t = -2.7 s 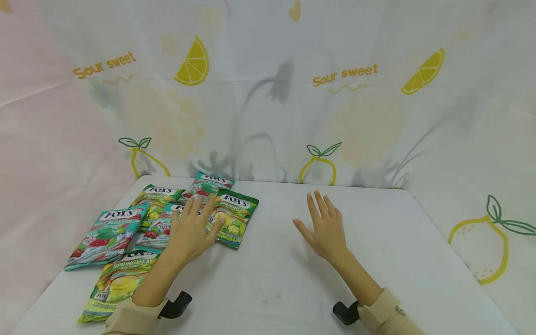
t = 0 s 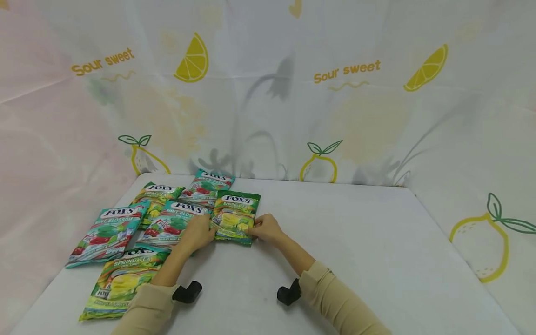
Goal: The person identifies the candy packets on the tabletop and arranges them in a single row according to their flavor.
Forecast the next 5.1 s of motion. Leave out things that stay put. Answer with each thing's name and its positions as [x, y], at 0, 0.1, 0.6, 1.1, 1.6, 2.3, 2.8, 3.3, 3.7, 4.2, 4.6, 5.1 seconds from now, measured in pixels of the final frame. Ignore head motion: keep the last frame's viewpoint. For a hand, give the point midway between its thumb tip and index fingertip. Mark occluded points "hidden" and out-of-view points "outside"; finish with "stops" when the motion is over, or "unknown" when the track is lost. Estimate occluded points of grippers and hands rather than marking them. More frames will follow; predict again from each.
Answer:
green and yellow Fox's candy packet: [234, 218] [236, 218] [242, 216] [255, 214] [270, 214] [289, 217] [302, 216] [319, 216] [332, 216] [349, 218] [362, 221] [375, 225]
left hand: [209, 227] [209, 227] [215, 222] [229, 222] [246, 224] [267, 228] [280, 227] [297, 227] [311, 228] [329, 231] [344, 234] [356, 237]
right hand: [244, 230] [244, 231] [249, 226] [266, 224] [285, 225] [305, 227] [318, 227] [336, 228] [350, 229] [368, 231] [383, 233] [395, 238]

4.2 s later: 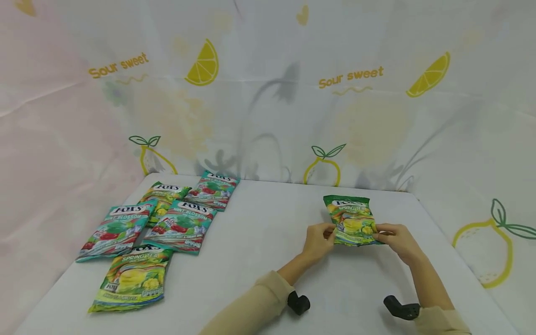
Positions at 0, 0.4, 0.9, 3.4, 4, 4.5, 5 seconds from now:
green and yellow Fox's candy packet: [352, 221] [365, 223] [378, 229] [408, 240] stops
left hand: [332, 232] [347, 235] [359, 239] [399, 273] [393, 274] [374, 268] [358, 264]
right hand: [370, 234] [385, 236] [398, 241] unknown

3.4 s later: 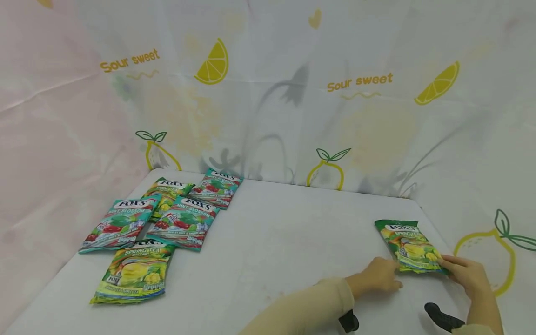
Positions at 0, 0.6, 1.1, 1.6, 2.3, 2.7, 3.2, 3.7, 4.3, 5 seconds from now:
left hand: [399, 279] [393, 280] [374, 273] [359, 268] [336, 265] [317, 262] [294, 256] [281, 253] [273, 253] [263, 254]

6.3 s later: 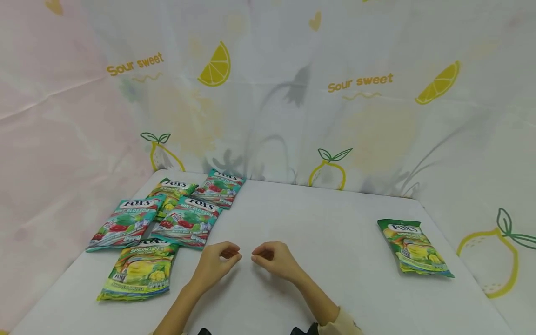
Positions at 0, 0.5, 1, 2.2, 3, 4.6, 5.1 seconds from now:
green and yellow Fox's candy packet: [141, 268] [141, 268] [141, 268] [141, 268] [141, 268] [145, 274] [142, 282]
left hand: [236, 255] [224, 256] [209, 257] [153, 261] [132, 266] [115, 291] [113, 304]
right hand: [248, 258] [238, 261] [225, 266] [197, 273] [170, 280] [158, 287] [159, 294]

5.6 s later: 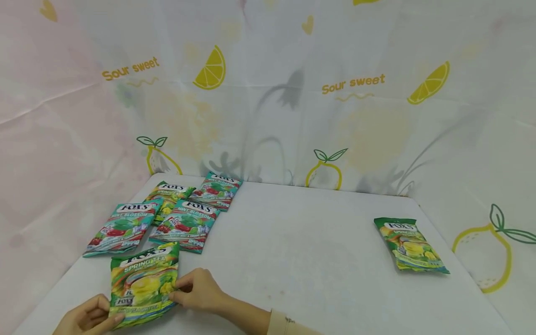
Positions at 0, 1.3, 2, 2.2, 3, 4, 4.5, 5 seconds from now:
green and yellow Fox's candy packet: [144, 285] [178, 262] [199, 253] [205, 253] [224, 249] [246, 244] [255, 243] [262, 242]
right hand: [163, 296] [199, 276] [218, 268] [223, 267] [241, 263] [263, 260] [272, 260] [279, 259]

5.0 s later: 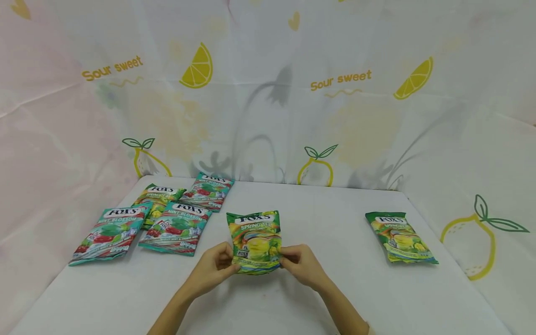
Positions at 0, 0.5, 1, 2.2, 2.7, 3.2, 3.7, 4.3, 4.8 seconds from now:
green and yellow Fox's candy packet: [255, 242] [264, 239] [272, 240] [295, 239] [305, 236] [315, 235] [323, 234] [332, 235] [339, 235]
left hand: [232, 267] [241, 262] [250, 261] [273, 260] [285, 255] [295, 253] [304, 251] [314, 250] [321, 250]
right hand: [272, 258] [281, 256] [288, 256] [311, 255] [322, 251] [331, 252] [340, 251] [350, 250] [357, 249]

